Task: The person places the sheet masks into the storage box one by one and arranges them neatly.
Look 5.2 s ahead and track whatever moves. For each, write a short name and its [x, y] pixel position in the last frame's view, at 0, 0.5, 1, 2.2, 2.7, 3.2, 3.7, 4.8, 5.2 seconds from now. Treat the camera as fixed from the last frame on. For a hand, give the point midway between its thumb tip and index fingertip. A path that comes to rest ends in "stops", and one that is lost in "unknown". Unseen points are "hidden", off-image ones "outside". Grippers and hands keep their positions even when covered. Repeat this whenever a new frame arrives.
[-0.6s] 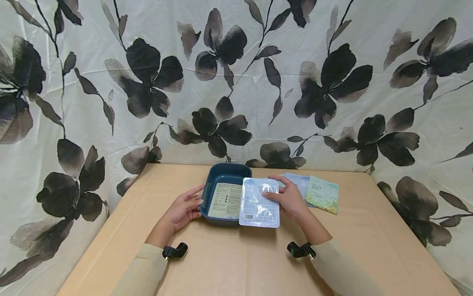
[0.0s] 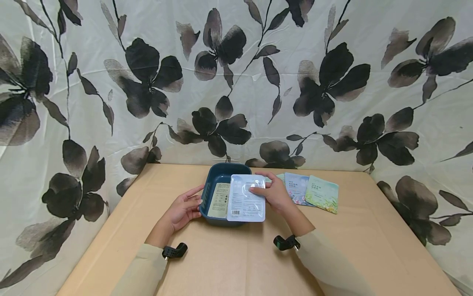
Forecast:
pale blue sheet mask packet with barcode: [246, 198] [239, 193] [234, 191] [231, 197] [229, 197] [228, 197] [228, 198] stops
right hand: [252, 181] [245, 177] [238, 176] [233, 181] [233, 182] [233, 183] [235, 183] [240, 185] [248, 185]

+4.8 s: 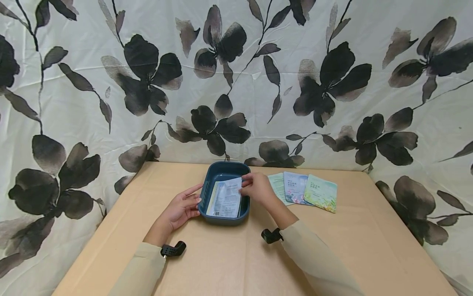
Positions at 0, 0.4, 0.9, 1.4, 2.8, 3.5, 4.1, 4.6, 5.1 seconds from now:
right hand: [239, 185] [248, 184] [271, 187] [291, 191] [328, 185] [330, 183] [331, 186] stops

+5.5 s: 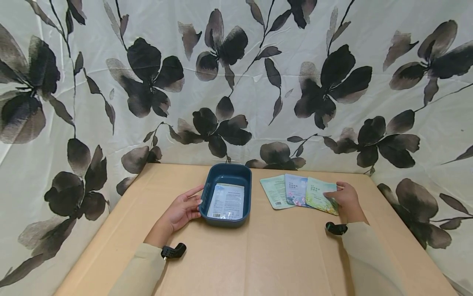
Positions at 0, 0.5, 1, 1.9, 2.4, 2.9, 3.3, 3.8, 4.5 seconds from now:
green sheet mask packet with yellow flowers: [321, 196] [320, 194] [321, 195] [322, 202] [322, 203] [322, 203] [321, 205] [320, 206] [317, 208]

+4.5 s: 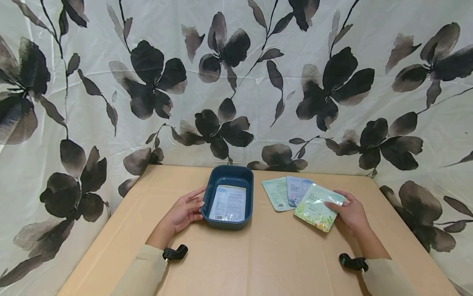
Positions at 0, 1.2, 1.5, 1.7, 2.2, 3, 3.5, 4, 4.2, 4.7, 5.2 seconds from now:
green sheet mask packet with yellow flowers: [319, 207] [299, 217] [293, 217] [289, 217] [279, 214] [264, 207] [255, 201] [245, 198] [241, 198] [235, 195] [231, 196]
right hand: [330, 197] [309, 203] [302, 203] [298, 203] [288, 199] [271, 192] [262, 186] [252, 183] [248, 182] [241, 181] [236, 180]

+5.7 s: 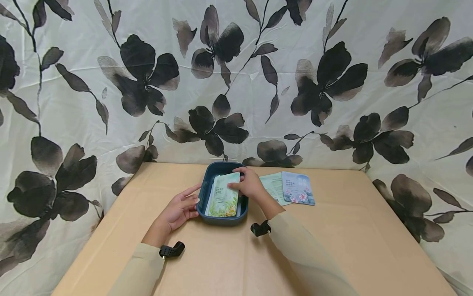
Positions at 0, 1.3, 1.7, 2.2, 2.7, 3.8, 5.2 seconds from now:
right hand: [228, 179] [232, 184] [239, 183] [255, 184] [264, 187] [290, 187] [306, 176]

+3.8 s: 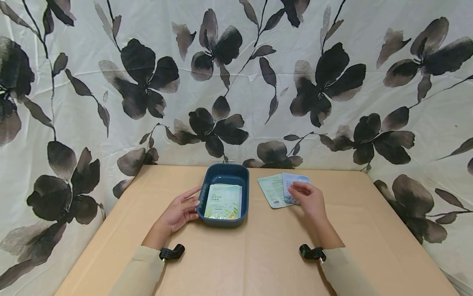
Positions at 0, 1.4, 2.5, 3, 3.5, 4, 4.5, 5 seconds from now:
right hand: [290, 187] [306, 176] [306, 180] stops

